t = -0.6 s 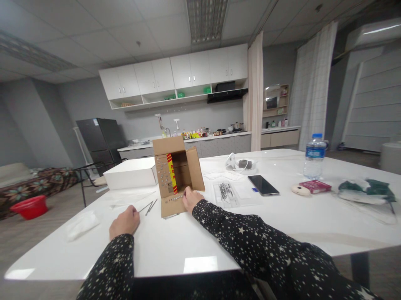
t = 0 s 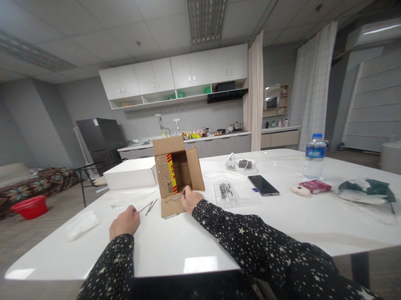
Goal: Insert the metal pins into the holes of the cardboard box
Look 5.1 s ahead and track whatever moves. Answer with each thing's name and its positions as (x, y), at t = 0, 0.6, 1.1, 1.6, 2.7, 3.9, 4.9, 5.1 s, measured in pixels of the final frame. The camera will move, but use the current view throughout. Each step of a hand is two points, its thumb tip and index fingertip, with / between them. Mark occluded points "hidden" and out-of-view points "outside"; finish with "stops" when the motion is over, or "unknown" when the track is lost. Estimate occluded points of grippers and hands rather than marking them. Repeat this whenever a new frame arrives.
thin metal pin: hidden hidden hidden hidden (172, 218) (174, 208) (181, 196) (181, 196)
right hand: (184, 196)/(185, 194) (185, 198)/(185, 194) (184, 197)/(183, 194) (183, 196)/(182, 193) (171, 221)/(167, 219) (174, 212)/(174, 210) (183, 199)/(182, 196) (184, 198)/(183, 196)

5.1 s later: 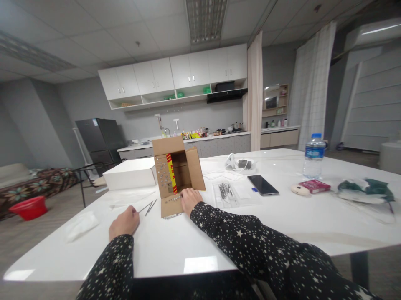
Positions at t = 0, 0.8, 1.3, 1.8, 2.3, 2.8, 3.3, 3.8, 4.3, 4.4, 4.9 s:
thin metal pin: hidden hidden hidden hidden hidden hidden (174, 217) (174, 217) (175, 208) (176, 204) (179, 196)
right hand: (183, 198)/(182, 197) (183, 196)/(183, 196) (181, 195)/(180, 194) (177, 199)/(175, 197) (177, 198)/(174, 197) (171, 218)/(169, 218) (171, 220)/(171, 219) (172, 220)/(174, 219) (174, 211)/(175, 209) (177, 207)/(176, 204) (180, 199)/(180, 197)

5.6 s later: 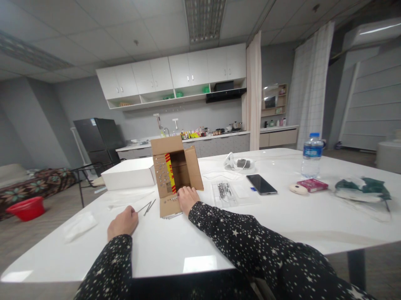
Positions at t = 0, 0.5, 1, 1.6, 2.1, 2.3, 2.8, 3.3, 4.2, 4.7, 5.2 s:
right hand: (180, 196)/(180, 195) (180, 195)/(180, 195) (181, 195)/(180, 195) (180, 195)/(179, 194) (178, 200)/(177, 196) (179, 199)/(176, 196) (178, 198)/(176, 196) (170, 203)/(168, 201) (172, 224)/(170, 221) stops

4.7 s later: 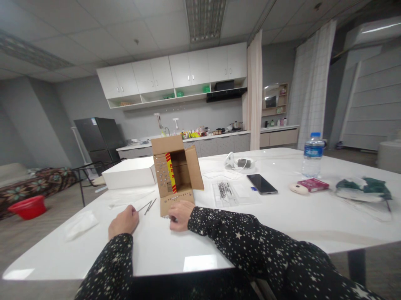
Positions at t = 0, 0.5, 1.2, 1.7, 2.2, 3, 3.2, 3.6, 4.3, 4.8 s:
right hand: (172, 224)/(174, 222) (172, 223)/(173, 221) (171, 224)/(168, 222) (171, 225)/(166, 222) (170, 225)/(165, 221) (174, 210)/(172, 206) (170, 223)/(168, 215) (170, 226)/(170, 223) stops

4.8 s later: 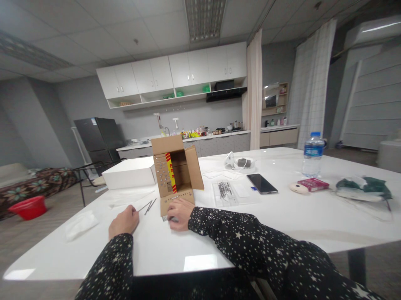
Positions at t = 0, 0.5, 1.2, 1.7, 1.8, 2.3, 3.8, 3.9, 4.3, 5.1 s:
thin metal pin: (170, 218) (173, 214) (177, 197) (176, 196) (177, 196) (176, 196) (174, 195) hidden hidden hidden
right hand: (170, 223)/(171, 221) (171, 217)/(171, 214) (179, 200)/(178, 197) (179, 195)/(179, 195) (180, 195)/(179, 195) (179, 194)/(178, 194) (174, 196)/(172, 195) (173, 198)/(171, 197) (167, 219)/(163, 218) (168, 229)/(168, 226)

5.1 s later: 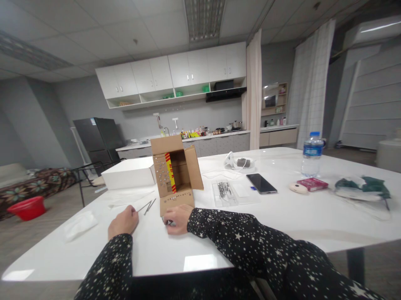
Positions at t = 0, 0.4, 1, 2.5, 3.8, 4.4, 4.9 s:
thin metal pin: (169, 222) (168, 219) (169, 218) (170, 204) (173, 198) stops
right hand: (167, 229)/(167, 226) (168, 226)/(168, 222) (168, 223)/(170, 220) (170, 208)/(169, 199) (175, 202)/(173, 199) (175, 203)/(171, 199) (176, 198)/(174, 198)

